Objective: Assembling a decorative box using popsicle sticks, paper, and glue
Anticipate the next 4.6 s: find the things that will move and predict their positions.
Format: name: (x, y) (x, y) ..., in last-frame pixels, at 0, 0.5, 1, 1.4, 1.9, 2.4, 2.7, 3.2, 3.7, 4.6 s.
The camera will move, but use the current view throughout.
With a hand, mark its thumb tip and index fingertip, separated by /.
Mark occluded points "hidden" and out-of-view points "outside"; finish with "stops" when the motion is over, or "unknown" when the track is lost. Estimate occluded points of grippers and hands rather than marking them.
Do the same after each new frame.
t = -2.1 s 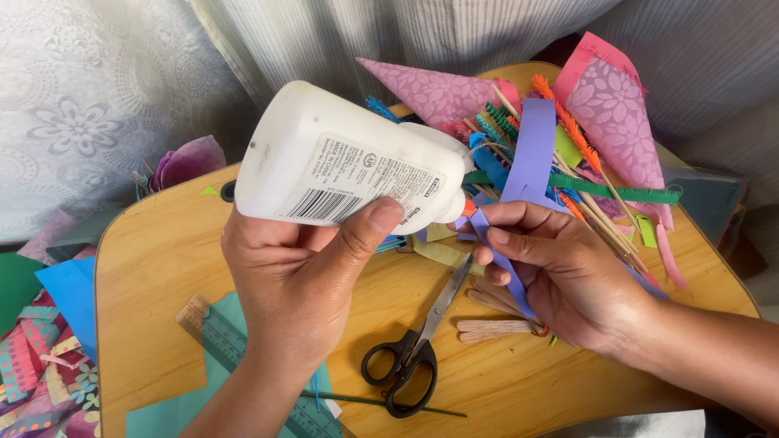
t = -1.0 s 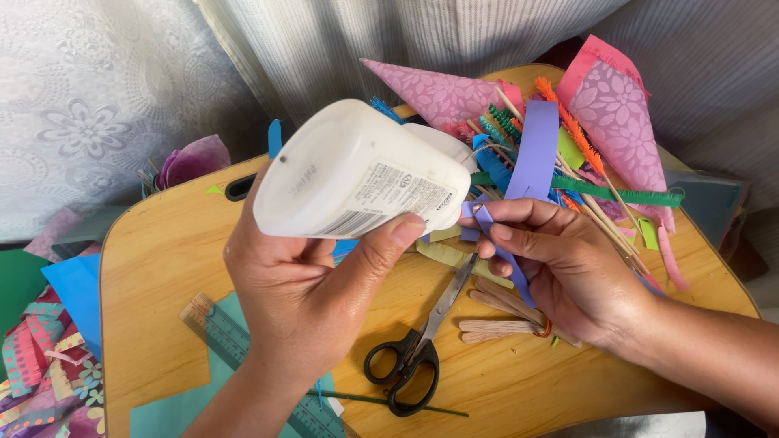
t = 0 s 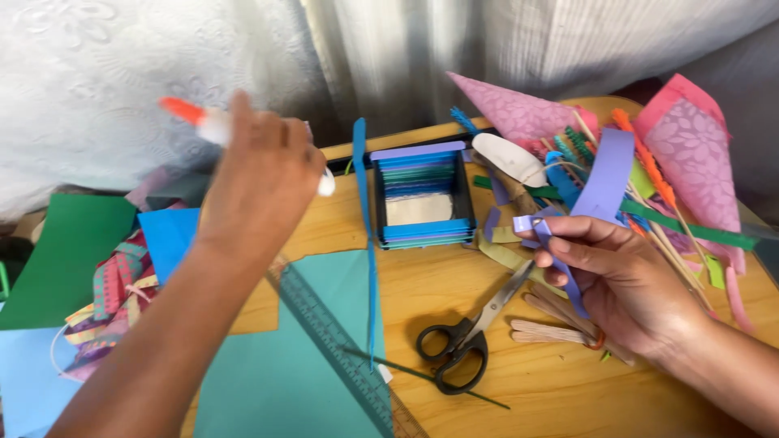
white glue bottle with orange tip: (243, 140) (305, 155) (313, 165) stops
purple paper-wrapped popsicle stick: (561, 268) (559, 272) (555, 283) (557, 295) (555, 297) (551, 299) (545, 299) (519, 285) (515, 286) (524, 292)
left hand: (291, 172)/(294, 153) (309, 174)/(316, 166) (390, 199)/(404, 193) (503, 249)/(503, 257) (510, 252)/(502, 277) (511, 253)/(492, 285) (512, 259)/(495, 286) (522, 255)/(493, 278) (504, 251)/(490, 278) (515, 291)/(510, 306)
right hand: (554, 248)/(535, 229) (552, 253)/(532, 238) (552, 267)/(541, 245) (547, 283)/(531, 268) (542, 288)/(525, 279) (537, 295)/(521, 281) (529, 298)/(513, 280) (521, 298)/(505, 281) (517, 299)/(502, 281) (525, 311)/(513, 287)

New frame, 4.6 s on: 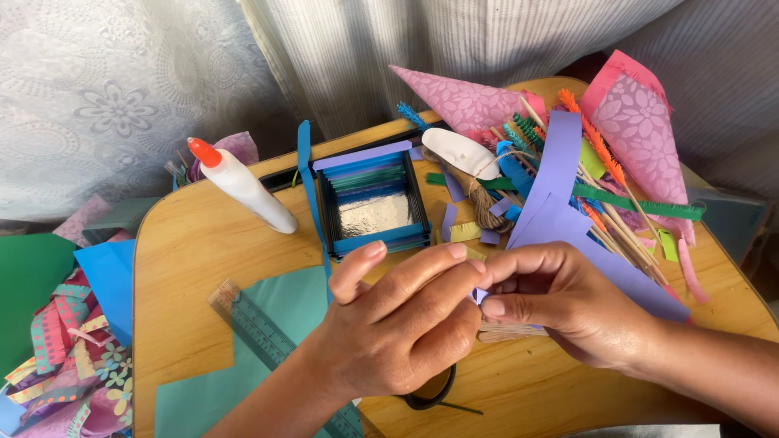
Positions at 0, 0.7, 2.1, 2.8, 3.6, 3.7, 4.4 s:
purple paper-wrapped popsicle stick: (481, 296) (532, 231) (543, 275) (553, 288) (514, 266) (526, 261) (527, 268)
left hand: (465, 305)/(464, 318) (530, 252)/(528, 256) (533, 282)/(551, 299) (538, 289)/(547, 299) (510, 247)/(553, 242) (519, 261)/(551, 248) (531, 273)/(550, 261)
right hand: (488, 311)/(474, 287) (540, 239)/(533, 229) (565, 281)/(554, 262) (585, 296)/(572, 282) (559, 244)/(550, 241) (555, 257)/(560, 250) (582, 282)/(579, 253)

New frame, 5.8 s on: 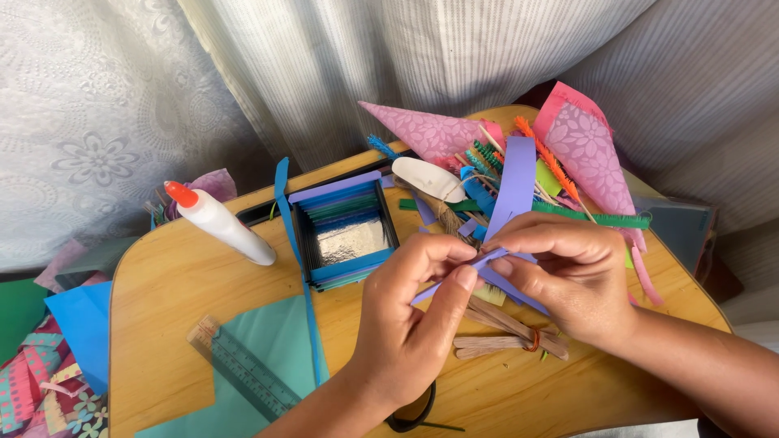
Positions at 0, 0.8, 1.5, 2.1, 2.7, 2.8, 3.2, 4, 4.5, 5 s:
purple paper-wrapped popsicle stick: (458, 275) (454, 281) (456, 281) (449, 289) (460, 281) (466, 276) (458, 283) (472, 269) (479, 261) (469, 261)
left hand: (469, 270)/(475, 262) (471, 267)/(463, 279) (472, 267)/(458, 287) (469, 275)/(452, 295) (468, 269)/(455, 294) (470, 269)/(458, 291) (469, 272)/(455, 292) (471, 271)/(461, 292) (476, 274)/(475, 276) (464, 264)/(466, 273)
right hand: (496, 267)/(489, 254) (490, 278)/(478, 268) (490, 273)/(480, 272) (481, 285)/(467, 278) (484, 286)/(475, 269) (483, 283)/(474, 267) (486, 284)/(470, 269) (490, 282)/(477, 266) (499, 267)/(484, 254) (480, 271)/(474, 254)

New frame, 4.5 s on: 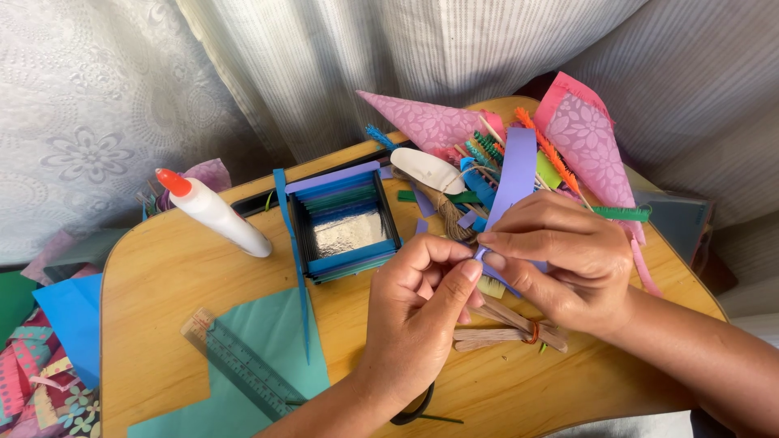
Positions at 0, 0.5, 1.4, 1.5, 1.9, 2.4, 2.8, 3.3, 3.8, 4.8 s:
purple paper-wrapped popsicle stick: (480, 254) (469, 255) (483, 261) (481, 261) (461, 262) (449, 256) (476, 291) (473, 256) (456, 236) (447, 222)
left hand: (477, 267)/(476, 269) (464, 257)/(466, 266) (479, 266)/(473, 271) (476, 267)/(473, 273) (454, 252)/(464, 232) (419, 224)/(441, 236) (389, 209)/(433, 212) (473, 281)/(461, 293) (436, 250)/(449, 263) (429, 241)/(434, 225)
right hand: (500, 260)/(485, 247) (481, 264)/(475, 247) (495, 257)/(490, 258) (493, 260)/(486, 256) (490, 232)/(490, 236) (496, 211)/(501, 224) (548, 294)/(561, 296) (537, 231)/(521, 222) (506, 211)/(482, 237) (507, 202)/(481, 195)

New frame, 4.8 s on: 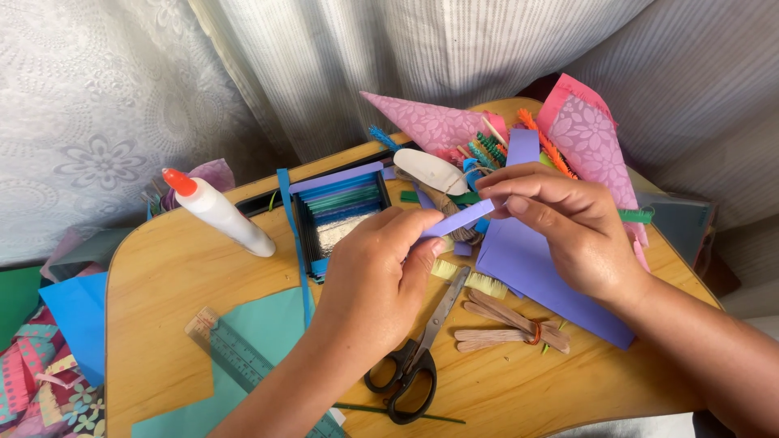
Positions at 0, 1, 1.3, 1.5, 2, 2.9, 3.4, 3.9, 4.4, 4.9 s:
white glue bottle with orange tip: (220, 214) (220, 214) (220, 214) (220, 214) (228, 210) (156, 126) (266, 145) (324, 165) (328, 167) (332, 168)
purple paper-wrapped popsicle stick: (455, 223) (458, 234) (462, 192) (463, 186) (461, 181) (472, 165) (483, 145) (489, 137) stops
left hand: (437, 242)/(442, 226) (453, 248)/(450, 211) (62, 124)/outside (185, 201)/(77, 122) (252, 248)/(256, 209) (132, 120)/(130, 114) (292, 168)/(274, 137) (364, 196)/(328, 149) stops
right hand: (514, 203)/(488, 196) (505, 223)/(502, 215) (531, 183)/(527, 179) (528, 179)/(527, 175) (521, 177)/(519, 174) (520, 171)/(521, 170) (531, 160)/(533, 160) (538, 149)/(546, 154) (542, 149)/(549, 152) (544, 147)/(552, 152)

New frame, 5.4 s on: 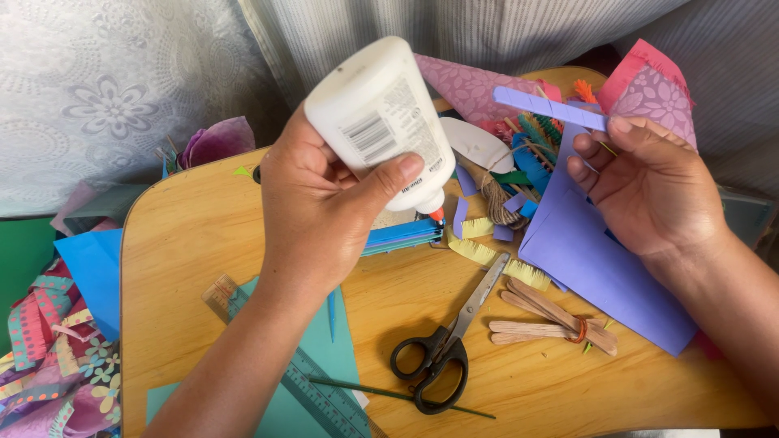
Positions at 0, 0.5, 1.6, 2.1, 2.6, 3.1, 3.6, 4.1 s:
white glue bottle with orange tip: (382, 127) (231, 99) (226, 165) (113, 166) (193, 178) (181, 189) stops
purple paper-wrapped popsicle stick: (551, 108) (549, 109) (544, 115) (538, 125) (511, 159) (484, 192) (484, 225) (401, 214)
left hand: (419, 163)/(379, 107) (292, 131)/(247, 80) (281, 182)/(236, 140) (144, 164)/(194, 135) (222, 199)/(235, 183) (243, 210)/(264, 233) (425, 222)/(434, 257) (369, 229)/(363, 231)
right hand: (615, 123)/(623, 129) (610, 125)/(622, 128) (605, 128)/(616, 136) (598, 136)/(606, 140) (578, 160)/(576, 160) (558, 183)/(557, 185) (527, 220)/(522, 225) (500, 243)/(476, 213)

